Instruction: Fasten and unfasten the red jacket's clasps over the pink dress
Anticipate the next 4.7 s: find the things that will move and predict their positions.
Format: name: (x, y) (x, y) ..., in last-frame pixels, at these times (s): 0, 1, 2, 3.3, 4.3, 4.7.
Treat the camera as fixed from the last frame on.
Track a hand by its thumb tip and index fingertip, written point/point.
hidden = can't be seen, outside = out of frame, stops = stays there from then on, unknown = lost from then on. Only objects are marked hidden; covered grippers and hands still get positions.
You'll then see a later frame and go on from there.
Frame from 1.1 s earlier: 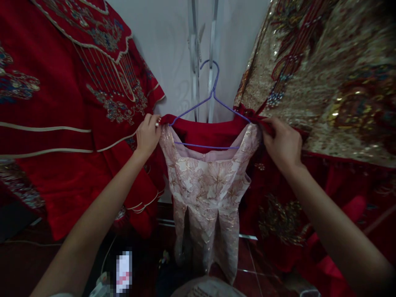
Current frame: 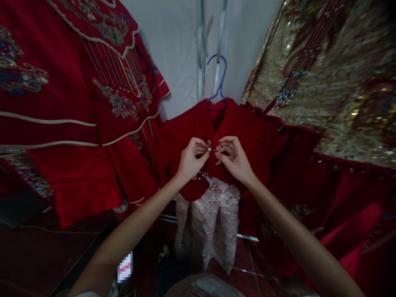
short red jacket with pearl clasps: (213, 139) (218, 147) (216, 151) stops
left hand: (210, 152)/(205, 146) (215, 155)/(217, 152) (216, 160)/(221, 157) (193, 165)/(191, 158) (193, 163)/(192, 158) (187, 167)/(188, 161)
right hand: (216, 154)/(221, 143) (221, 153)/(219, 143) (213, 179)/(219, 175) (197, 162)/(195, 156) (198, 159)/(194, 156) (206, 166)/(199, 162)

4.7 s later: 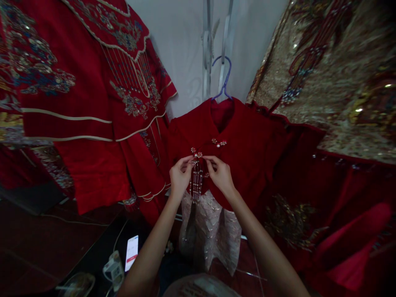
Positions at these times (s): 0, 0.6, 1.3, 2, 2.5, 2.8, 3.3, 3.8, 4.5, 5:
left hand: (191, 163)/(193, 157) (203, 180)/(202, 169) (210, 198)/(190, 179) (197, 180)/(189, 174) (200, 184)/(197, 178) (199, 184)/(197, 179) (188, 179)/(187, 176) (200, 185)/(199, 179) (201, 183)/(200, 182) (201, 187)/(200, 183)
right hand: (209, 162)/(203, 158) (213, 180)/(210, 177) (218, 177)/(217, 176) (211, 182)/(210, 180) (204, 180)/(201, 178) (205, 180)/(201, 179) (216, 178)/(211, 175) (206, 182)/(206, 177) (206, 184)/(205, 181) (206, 185)/(205, 182)

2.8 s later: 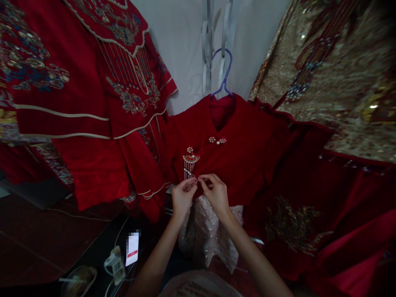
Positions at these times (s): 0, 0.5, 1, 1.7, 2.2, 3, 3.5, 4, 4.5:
left hand: (197, 184)/(196, 179) (186, 178)/(185, 175) (198, 184)/(198, 178) (199, 183)/(198, 181) (199, 187)/(199, 182) (200, 183)/(197, 179) (198, 180)/(196, 179) (196, 157)/(195, 154) (198, 155)/(202, 151)
right hand: (203, 180)/(199, 178) (214, 177)/(210, 175) (205, 181)/(204, 176) (204, 183)/(204, 180) (205, 184)/(204, 181) (204, 184)/(203, 181) (205, 185)/(204, 182) (206, 195)/(203, 189) (206, 200)/(204, 195)

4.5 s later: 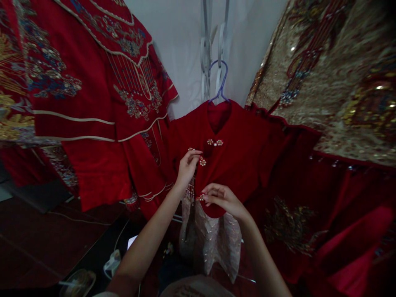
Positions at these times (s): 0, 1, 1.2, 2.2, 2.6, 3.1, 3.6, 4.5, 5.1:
short red jacket with pearl clasps: (217, 155) (215, 157) (215, 136) (158, 169) (181, 175) (179, 174) (170, 169) (170, 178) (171, 176)
pink brocade dress: (211, 233) (211, 233) (211, 233) (210, 195) (216, 198) (220, 201) stops
left hand: (198, 156)/(201, 153) (208, 137)/(206, 121) (185, 130)/(186, 115) (146, 130)/(150, 126) (179, 124)/(183, 120) (175, 127)/(180, 122) (174, 122)/(174, 123) (173, 134)/(173, 135) (171, 136)/(173, 136)
right hand: (205, 198)/(203, 194) (215, 137)/(216, 130) (213, 133)/(239, 128) (256, 124)/(258, 128) (255, 125)/(256, 127) (264, 120)/(261, 122) (279, 119)/(277, 121) (282, 119)/(281, 121) (281, 119)/(282, 121)

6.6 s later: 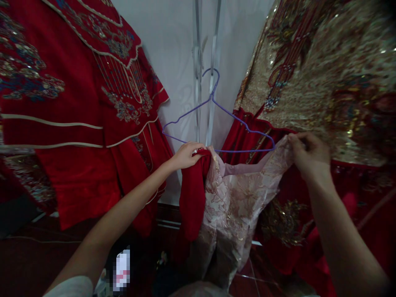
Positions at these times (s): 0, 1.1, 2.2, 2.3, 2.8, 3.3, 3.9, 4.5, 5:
short red jacket with pearl clasps: (192, 198) (193, 196) (188, 191) (179, 185) (148, 186) (153, 187) (158, 185) (159, 171) (162, 165)
pink brocade dress: (230, 219) (229, 217) (222, 215) (219, 208) (206, 203) (211, 203) (212, 205) (213, 202) (209, 199)
purple wire hanger: (212, 109) (212, 109) (217, 107) (218, 105) (216, 106) (218, 105) (218, 106) stops
left hand: (200, 154)/(206, 155) (204, 155)/(207, 156) (191, 144)/(193, 142) (175, 137)/(175, 135) (155, 142)/(155, 144) (154, 142)/(154, 142) (156, 136)/(161, 133) (147, 118)/(148, 119) (188, 112)/(187, 113)
right hand: (290, 138)/(289, 140) (277, 122)/(277, 123) (253, 118)/(253, 121) (257, 113)/(259, 118) (249, 116)/(253, 122) (254, 115)/(258, 119) (254, 115)/(260, 119) (248, 119)/(251, 125) (259, 111)/(256, 125)

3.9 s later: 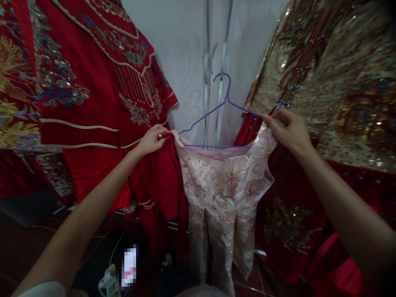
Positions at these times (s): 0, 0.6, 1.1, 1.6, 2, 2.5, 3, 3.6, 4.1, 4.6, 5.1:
short red jacket with pearl clasps: (167, 186) (168, 172) (171, 166) (171, 169) (174, 165) (194, 138) (211, 139) (221, 136) (220, 136) (218, 134) (223, 161)
pink brocade dress: (220, 208) (220, 205) (217, 201) (219, 196) (220, 197) (220, 201) (217, 198) (217, 194) stops
left hand: (166, 138)/(171, 135) (158, 121)/(159, 122) (197, 116)/(196, 117) (194, 119)/(192, 125) (195, 120)/(193, 126) (191, 117)/(190, 125) (190, 115)/(191, 125) (189, 114)/(188, 124) (177, 129)/(173, 126) (195, 137)/(192, 135) (216, 154)/(216, 144)
right hand: (264, 118)/(270, 122) (257, 122)/(260, 128) (269, 115)/(266, 129) (202, 150)/(201, 144) (201, 147)/(203, 143) (209, 153)/(210, 150) unknown

